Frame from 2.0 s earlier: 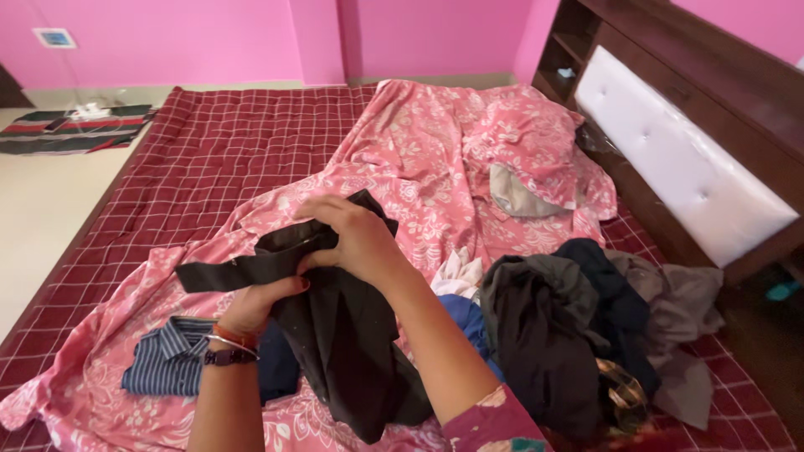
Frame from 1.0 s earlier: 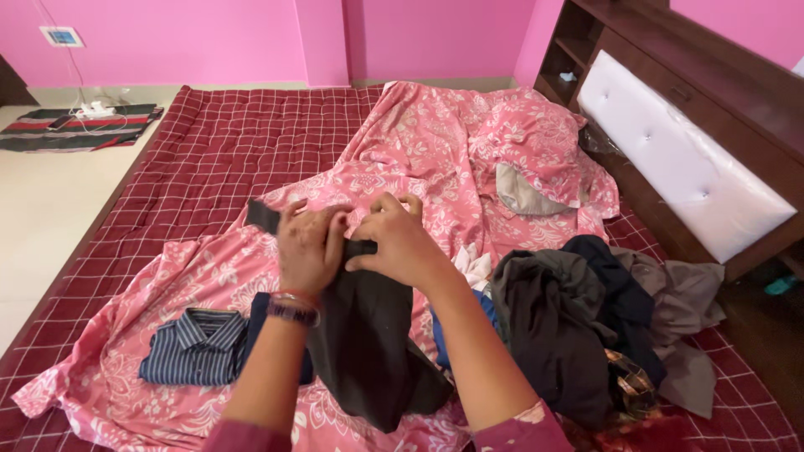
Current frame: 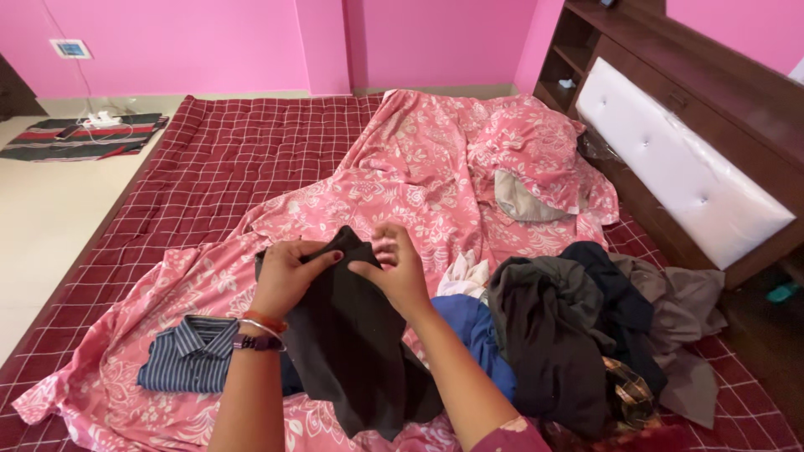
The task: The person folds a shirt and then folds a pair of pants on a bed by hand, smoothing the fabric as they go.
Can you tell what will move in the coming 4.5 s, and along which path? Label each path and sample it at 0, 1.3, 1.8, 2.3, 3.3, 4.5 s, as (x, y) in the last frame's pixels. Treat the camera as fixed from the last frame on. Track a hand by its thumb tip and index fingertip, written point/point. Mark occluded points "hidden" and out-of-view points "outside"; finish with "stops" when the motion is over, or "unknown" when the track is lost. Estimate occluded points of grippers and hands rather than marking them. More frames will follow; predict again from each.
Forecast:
dark olive-gray pants: (345, 333) (370, 300) (352, 291) (337, 250) (353, 227) (374, 248)
left hand: (336, 257)/(335, 253) (381, 175)/(355, 176) (358, 131)/(337, 123) (279, 188)/(310, 210) (249, 101)/(276, 117) (306, 165)/(308, 173)
right hand: (352, 265)/(374, 233) (373, 255)/(370, 240) (339, 223)/(344, 201) (364, 120)/(357, 117) (418, 104)/(403, 102) (434, 160)/(429, 153)

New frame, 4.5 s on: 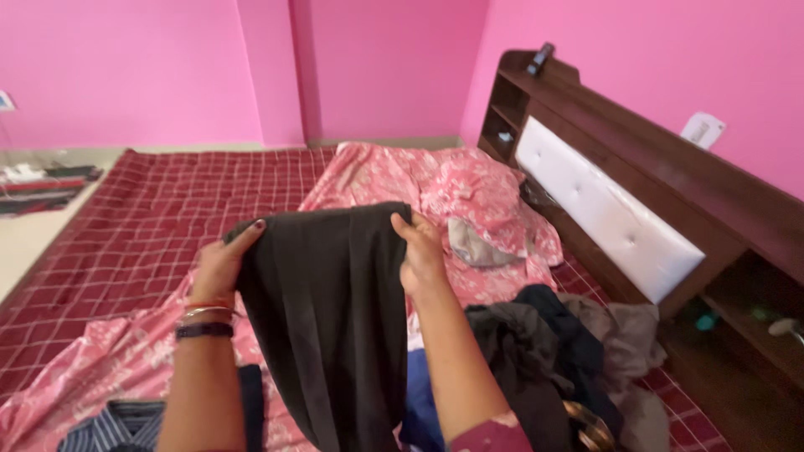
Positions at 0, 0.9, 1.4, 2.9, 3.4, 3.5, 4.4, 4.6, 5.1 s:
dark olive-gray pants: (333, 314) (292, 330) (312, 353) (350, 337) (327, 341) (321, 342) (355, 327) (341, 281) (350, 391)
left hand: (257, 230)/(259, 237) (215, 242)/(228, 236) (232, 263)/(238, 260) (285, 261)/(272, 245) (315, 230)/(307, 227) (319, 241)/(311, 228) (324, 249)/(316, 241) (305, 231)/(310, 222) (311, 449)/(317, 439)
right hand: (392, 221)/(386, 214) (398, 232)/(387, 220) (363, 241)/(356, 238) (399, 232)/(402, 219) (362, 283)/(367, 237) (370, 263)/(372, 244) (372, 255)/(376, 249) (373, 228)/(366, 229) (380, 414)/(370, 415)

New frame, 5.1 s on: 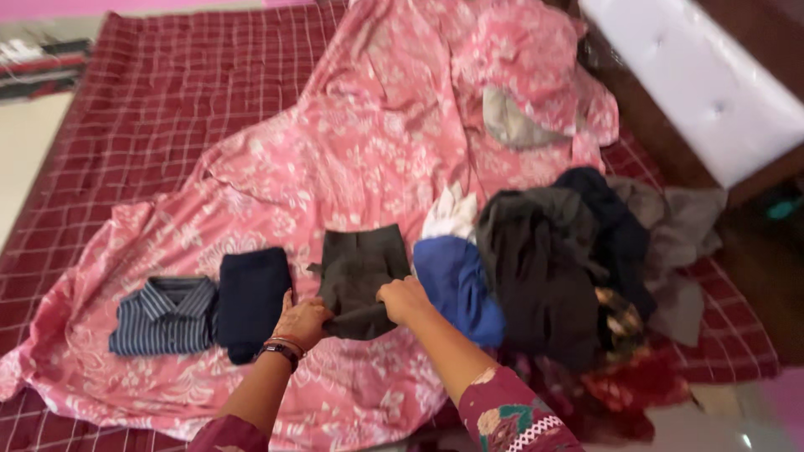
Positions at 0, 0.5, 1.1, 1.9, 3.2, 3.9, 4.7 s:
dark olive-gray pants: (362, 279) (366, 281) (365, 273) (366, 289) (364, 289) (371, 286) (373, 292)
left hand: (326, 329)/(332, 319) (321, 302)/(331, 294) (359, 271)/(348, 256) (361, 285)/(350, 268) (352, 273)/(344, 279) (365, 305)/(356, 283) (373, 363)/(370, 322)
right hand: (391, 301)/(382, 301) (400, 298)/(392, 294) (368, 270)/(371, 253) (372, 284)/(375, 263) (372, 273)/(389, 284) (379, 295)/(388, 272) (378, 341)/(379, 315)

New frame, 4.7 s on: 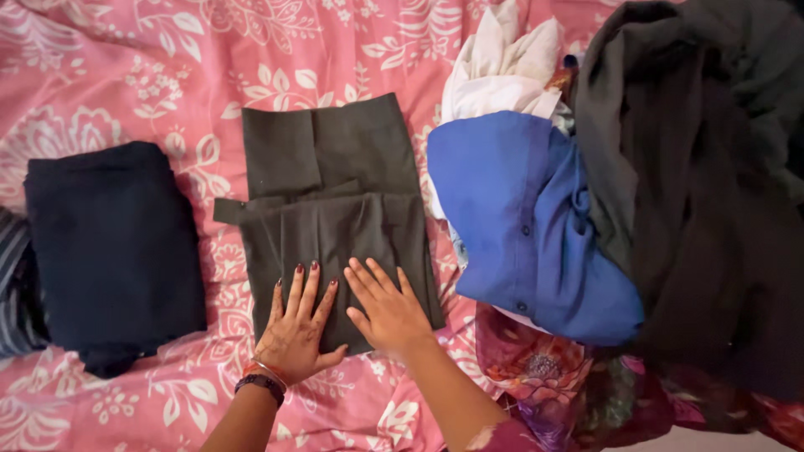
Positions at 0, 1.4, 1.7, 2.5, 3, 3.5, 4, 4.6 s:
dark olive-gray pants: (337, 226) (336, 279) (335, 278) (337, 275) (346, 272) (340, 282) (341, 267) (339, 331)
left hand: (344, 347)/(334, 278) (338, 379)/(326, 328) (340, 285)/(313, 233) (349, 307)/(324, 268) (358, 287)/(322, 256) (332, 249)/(323, 196) (316, 207)/(321, 156) (308, 325)/(316, 312)
right hand: (349, 311)/(349, 267) (372, 371)/(364, 352) (332, 279)/(334, 239) (340, 297)/(344, 265) (348, 254)/(361, 257) (349, 244)/(346, 209) (352, 218)/(329, 141) (376, 306)/(372, 298)

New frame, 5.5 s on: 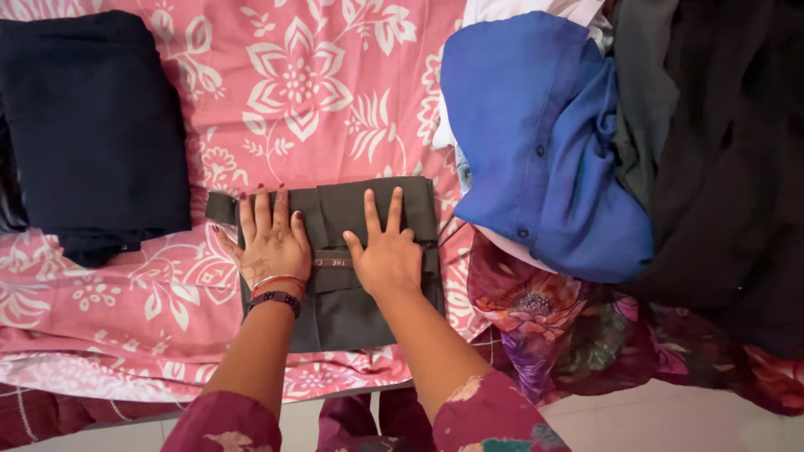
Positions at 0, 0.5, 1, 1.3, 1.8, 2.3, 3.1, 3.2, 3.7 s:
dark olive-gray pants: (339, 264) (337, 264) (329, 161) (237, 190) (42, 154) (81, 172) (65, 140) (53, 149) (51, 150)
left hand: (297, 215)/(281, 188) (275, 234)/(251, 263) (332, 123)/(337, 130) (338, 138)/(259, 51) (103, 112)/(74, 61) (129, 162)/(106, 109) (130, 149)/(117, 104) (136, 158)/(121, 111) (97, 165)/(81, 122)
right hand: (348, 236)/(371, 190) (345, 255)/(362, 213) (355, 163)/(340, 158) (358, 210)/(330, 199) (201, 187)/(176, 183) (219, 197)/(194, 191) (209, 136)/(210, 158) (191, 137)/(204, 160) (77, 152)/(76, 106)

